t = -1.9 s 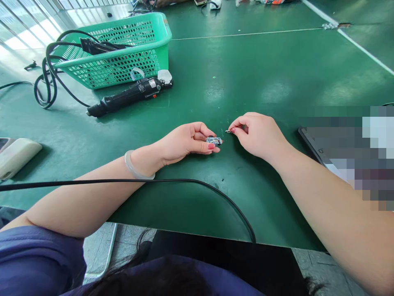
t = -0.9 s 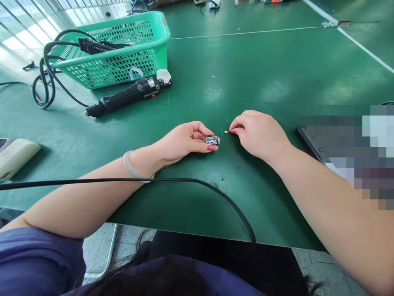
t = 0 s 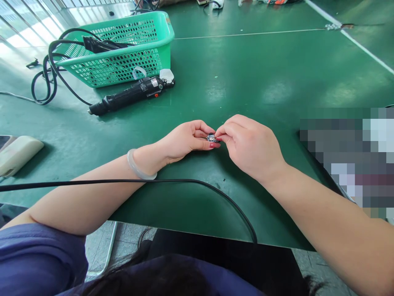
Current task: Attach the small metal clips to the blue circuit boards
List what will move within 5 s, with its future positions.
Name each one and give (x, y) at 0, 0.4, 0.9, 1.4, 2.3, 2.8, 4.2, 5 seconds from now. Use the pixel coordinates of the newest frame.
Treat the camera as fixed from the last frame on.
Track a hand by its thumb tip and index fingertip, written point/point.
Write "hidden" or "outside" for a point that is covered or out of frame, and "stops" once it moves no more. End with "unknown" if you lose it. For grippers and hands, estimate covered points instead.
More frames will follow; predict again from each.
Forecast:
small blue circuit board: (212, 138) (213, 136) (213, 135) (218, 125) (166, 121) (143, 120) (217, 119) (217, 119)
slotted rectangular metal clip: (214, 136) (213, 136) (214, 135) (220, 125) hidden hidden (244, 146) (244, 146)
left hand: (217, 147)/(211, 135) (216, 144)/(211, 134) (215, 144)/(214, 131) (215, 134)/(217, 121) (143, 116)/(138, 110) (142, 127)/(141, 123) (227, 116)/(226, 122) (218, 113)/(224, 108)
right hand: (225, 132)/(217, 140) (222, 140)/(215, 133) (219, 137)/(217, 136) (224, 128)/(222, 127) (235, 124)/(233, 118) (235, 126)/(232, 121) (247, 129)/(233, 130) (231, 132)/(229, 137)

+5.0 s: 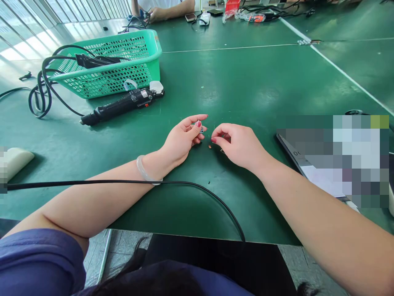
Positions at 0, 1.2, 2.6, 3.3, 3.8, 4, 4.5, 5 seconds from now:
small blue circuit board: (201, 127) (208, 131) (210, 132) (209, 130) (211, 132) (209, 133) (199, 124) (204, 130)
small copper-colored contact clip: (210, 146) (210, 146) (210, 146) (210, 146) (210, 146) (210, 146) (210, 146) (212, 136)
left hand: (201, 122)/(207, 118) (216, 139)/(215, 119) (214, 131)/(219, 121) (215, 135)/(218, 120) (215, 139)/(220, 122) (216, 139)/(222, 126) (203, 128)/(205, 121) (203, 126)/(209, 122)
right hand: (214, 139)/(212, 144) (215, 133)/(211, 133) (216, 132)/(213, 134) (215, 131)/(214, 133) (214, 132)/(215, 135) (213, 134)/(215, 137) (210, 144)/(209, 144) (216, 136)/(213, 138)

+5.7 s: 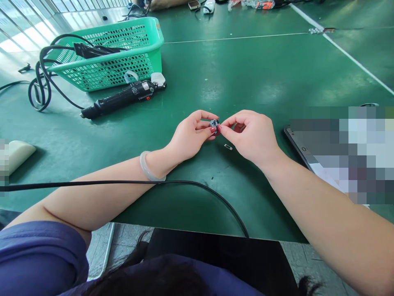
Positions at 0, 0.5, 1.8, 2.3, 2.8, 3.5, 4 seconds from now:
left hand: (215, 127)/(217, 120) (219, 127)/(217, 124) (206, 123)/(209, 116) (208, 123)/(210, 116) (208, 122)/(210, 117) (209, 124)/(211, 118) (222, 135)/(215, 126)
right hand: (222, 127)/(222, 131) (223, 124)/(222, 129) (217, 139)/(212, 140) (217, 138)/(215, 144) (218, 139)/(215, 142) (222, 135)/(220, 140) (222, 125)/(221, 129)

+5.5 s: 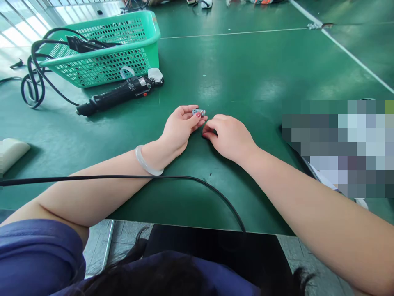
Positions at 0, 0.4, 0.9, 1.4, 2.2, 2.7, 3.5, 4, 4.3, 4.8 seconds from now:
small blue circuit board: (199, 113) (207, 117) (209, 119) (208, 118) (209, 120) (212, 124) (214, 131) (213, 124) stops
slotted rectangular metal clip: (226, 143) (226, 143) (226, 143) (226, 143) (226, 134) (227, 135) (227, 135) (227, 135) (224, 135) (230, 131)
small bent metal clip: hidden hidden hidden (239, 146) (239, 146) (237, 145) (217, 130) hidden hidden hidden
left hand: (200, 114)/(197, 109) (211, 122)/(202, 114) (215, 127)/(205, 118) (212, 119)/(204, 117) (213, 124)/(205, 117) (215, 131)/(207, 121) (221, 139)/(214, 128) (217, 132)/(210, 122) stops
right hand: (207, 132)/(206, 137) (216, 118)/(215, 123) (218, 120)/(218, 125) (226, 125)/(225, 125) (235, 133)/(228, 135) (246, 144)/(242, 148) (225, 126)/(218, 133) (232, 132)/(227, 134) (231, 132)/(230, 135) (234, 131)/(231, 134)

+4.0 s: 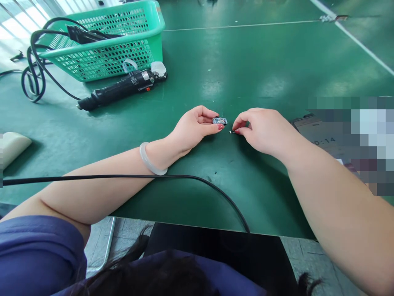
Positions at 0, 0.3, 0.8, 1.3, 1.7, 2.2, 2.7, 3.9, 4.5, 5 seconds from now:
slotted rectangular metal clip: (232, 132) (231, 132) (237, 128) (239, 125) (236, 125) (224, 125) (223, 126) (224, 118) (222, 123) (219, 123)
right hand: (238, 130)/(233, 131) (237, 129)/(236, 133) (241, 128)/(237, 132) (243, 128)/(242, 129) (246, 123)/(240, 129) (235, 120)/(230, 127) (235, 122)/(229, 129) (230, 123)/(225, 122) (228, 125)/(222, 125) (228, 127)/(221, 126)

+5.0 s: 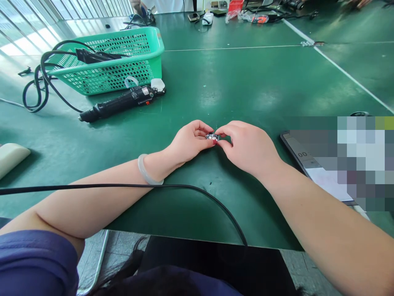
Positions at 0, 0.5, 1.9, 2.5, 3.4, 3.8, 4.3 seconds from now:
left hand: (217, 143)/(212, 133) (217, 140)/(215, 135) (216, 145)/(213, 142) (218, 146)/(212, 141) (217, 143)/(217, 142) (213, 137)/(216, 138) (216, 135)/(214, 137)
right hand: (222, 139)/(216, 139) (221, 139)/(216, 136) (223, 139)/(217, 143) (224, 139)/(218, 144) (228, 134)/(224, 137) (230, 130)/(220, 130) (224, 134)/(214, 137)

